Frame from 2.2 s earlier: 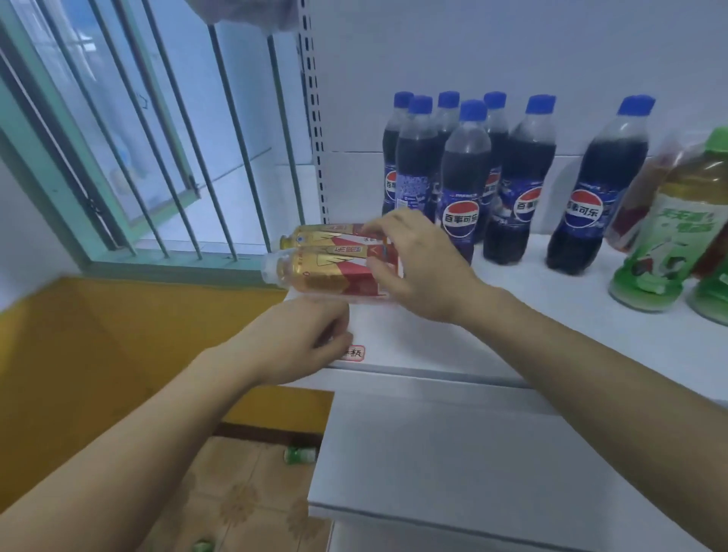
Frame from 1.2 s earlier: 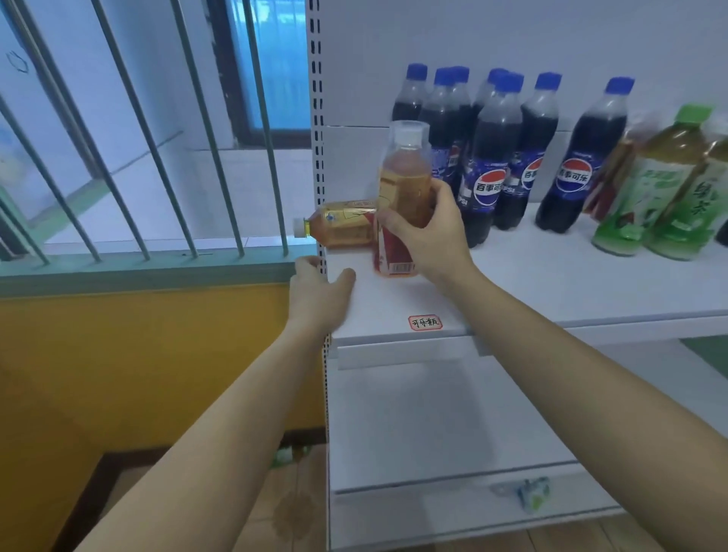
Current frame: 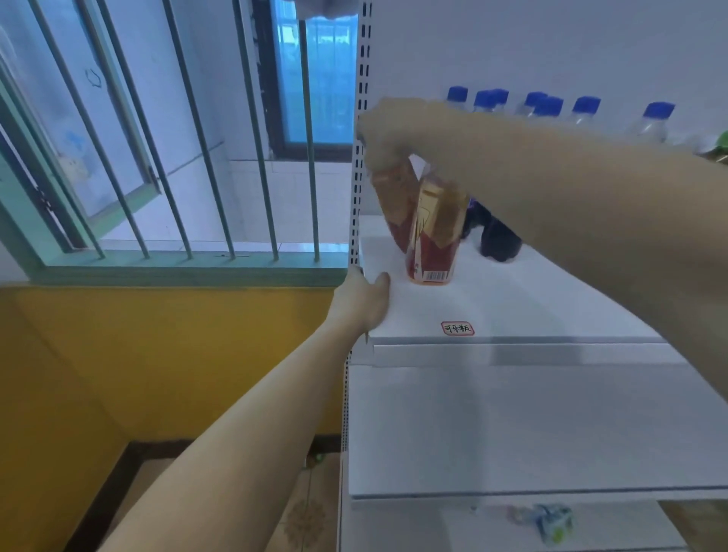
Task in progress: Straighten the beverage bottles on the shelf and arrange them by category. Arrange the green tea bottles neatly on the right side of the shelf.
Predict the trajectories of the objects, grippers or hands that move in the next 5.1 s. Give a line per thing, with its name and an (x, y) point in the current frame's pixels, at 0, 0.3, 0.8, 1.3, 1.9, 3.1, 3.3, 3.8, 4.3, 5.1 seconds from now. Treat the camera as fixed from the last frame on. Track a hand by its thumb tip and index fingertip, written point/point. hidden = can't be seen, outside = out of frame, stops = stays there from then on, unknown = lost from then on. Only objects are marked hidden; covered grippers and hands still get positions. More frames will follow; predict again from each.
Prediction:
red and gold energy drink bottle: (388, 223) (392, 213) (398, 195) stops
green tea bottle: (727, 244) (727, 244) (727, 244) (727, 244) (727, 244) outside outside outside outside outside
left hand: (385, 271)/(360, 269) (384, 269)/(358, 269) (469, 271)/(460, 275) (627, 296)/(620, 292) (649, 296)/(646, 288) outside outside outside outside outside

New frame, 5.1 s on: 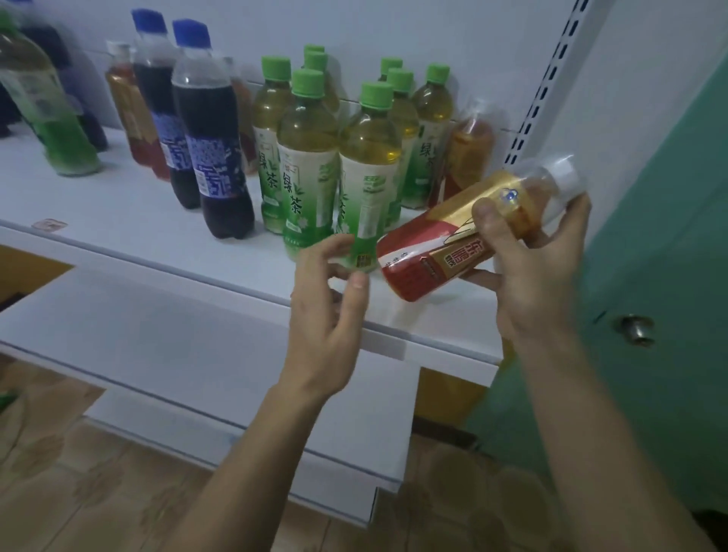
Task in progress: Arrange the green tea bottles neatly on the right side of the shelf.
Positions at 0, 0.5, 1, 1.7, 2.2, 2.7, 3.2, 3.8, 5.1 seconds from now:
red and gold energy drink bottle: (478, 230) (218, 202) (77, 119) (123, 124) stops
red and gold energy drink bottle: (468, 154) (468, 154) (468, 154) (468, 154) (468, 154) (468, 154) (465, 162) (473, 253) (27, 117)
left hand: (366, 268)/(361, 243) (59, 220)/(107, 184) (37, 161)/(46, 130) (107, 177)/(111, 155) (176, 247)/(187, 244) (377, 291)/(378, 297) (395, 283)/(389, 281) (387, 269)/(395, 229) (60, 176)/(58, 141)
right hand: (476, 203)/(536, 180) (234, 179)/(291, 151) (31, 85)/(81, 58) (80, 111)/(108, 54) (197, 190)/(199, 178) (450, 220)/(464, 209) (437, 170)/(485, 151) (443, 259)/(468, 241) (11, 97)/(48, 55)

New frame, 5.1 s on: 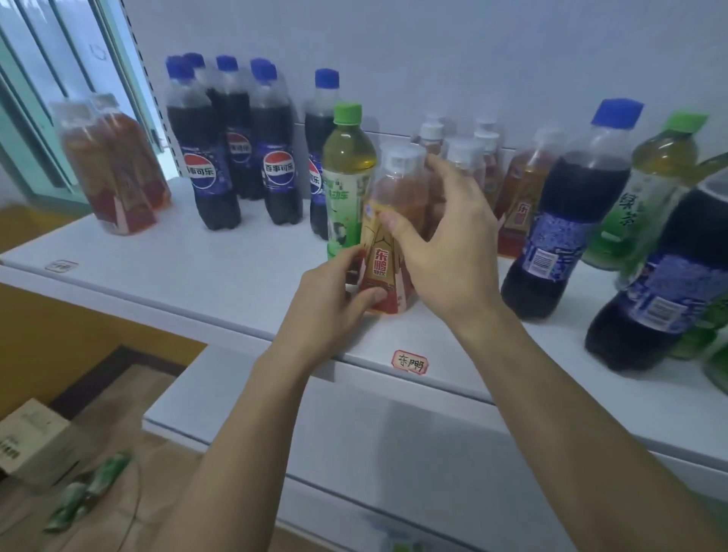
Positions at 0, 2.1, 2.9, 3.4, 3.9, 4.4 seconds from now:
red and gold energy drink bottle: (392, 230) (503, 254) stops
green tea bottle: (347, 182) hidden outside outside outside outside

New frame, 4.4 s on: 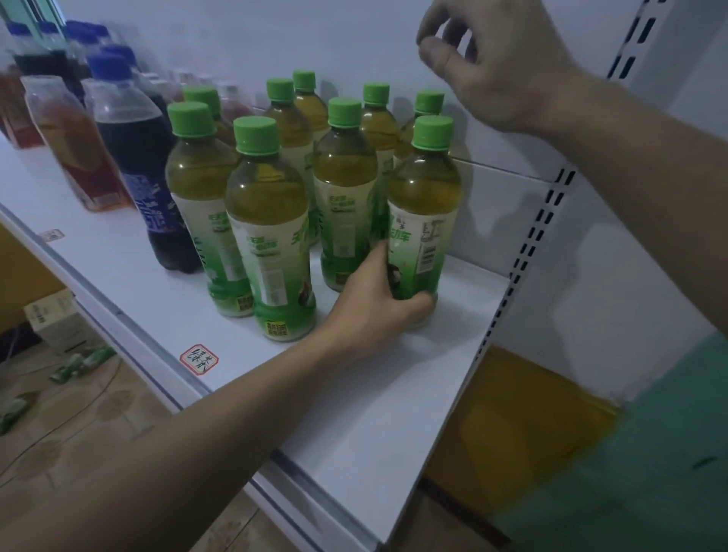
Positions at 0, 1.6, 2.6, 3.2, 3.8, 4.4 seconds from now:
green tea bottle: (421, 216) hidden (469, 194) (454, 189) (467, 195) (467, 195)
green tea bottle: (346, 193) (346, 193) (346, 193) (346, 193) (352, 195) (401, 176)

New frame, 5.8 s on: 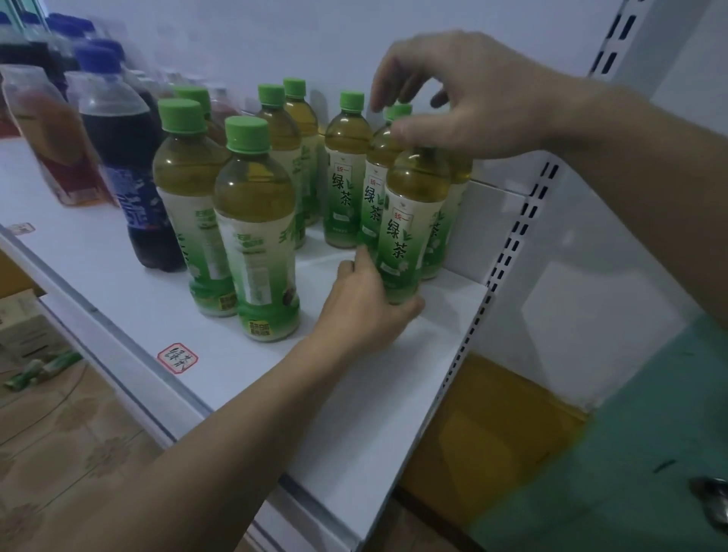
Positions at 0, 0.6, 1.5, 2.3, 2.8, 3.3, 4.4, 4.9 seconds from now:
green tea bottle: (196, 211) (196, 211) (196, 211) (196, 211) (196, 211) (198, 212) (327, 187) (318, 188)
green tea bottle: (411, 216) (387, 218) stops
green tea bottle: (258, 230) (286, 228) (345, 147) (366, 206) (345, 199) stops
green tea bottle: (281, 154) (281, 154) (281, 154) (281, 154) (281, 154) (281, 154) (281, 154) (306, 164)
left hand: (424, 299)/(374, 245) (280, 339)/(293, 313) (343, 248)/(308, 212) (359, 268)/(336, 236) (220, 298)/(227, 314) (229, 297)/(207, 237) (315, 231)/(297, 197) unknown
right hand: (393, 127)/(375, 105) (256, 147)/(275, 139) (315, 37)/(347, 52) (340, 115)/(379, 123) (185, 49)/(212, 68) (161, 113)/(182, 123) (261, 74)/(273, 61) unknown

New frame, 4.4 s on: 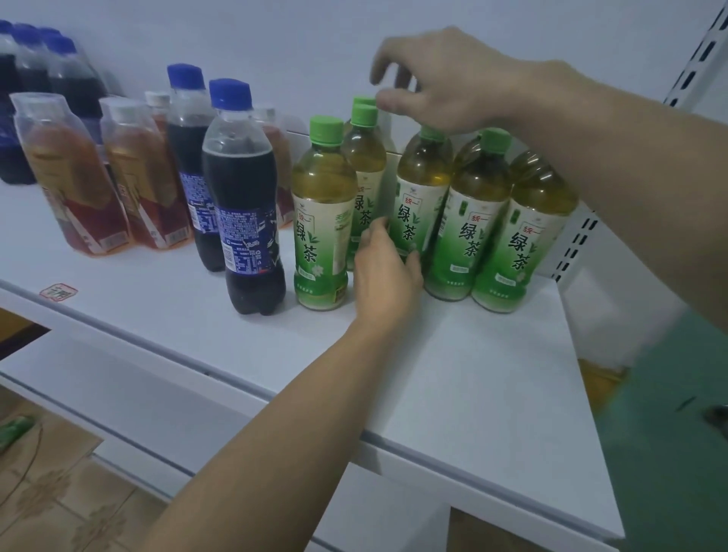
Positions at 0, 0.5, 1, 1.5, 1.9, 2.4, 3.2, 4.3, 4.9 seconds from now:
green tea bottle: (364, 171) (413, 182) (471, 196) (541, 213) (528, 249) (509, 256) stops
green tea bottle: (322, 216) (322, 216) (322, 216) (322, 216) (322, 216) (322, 216) (444, 232) (444, 246) (444, 246)
green tea bottle: (363, 105) (363, 105) (363, 105) (363, 105) (363, 105) (363, 105) (363, 105) (340, 172) (395, 214)

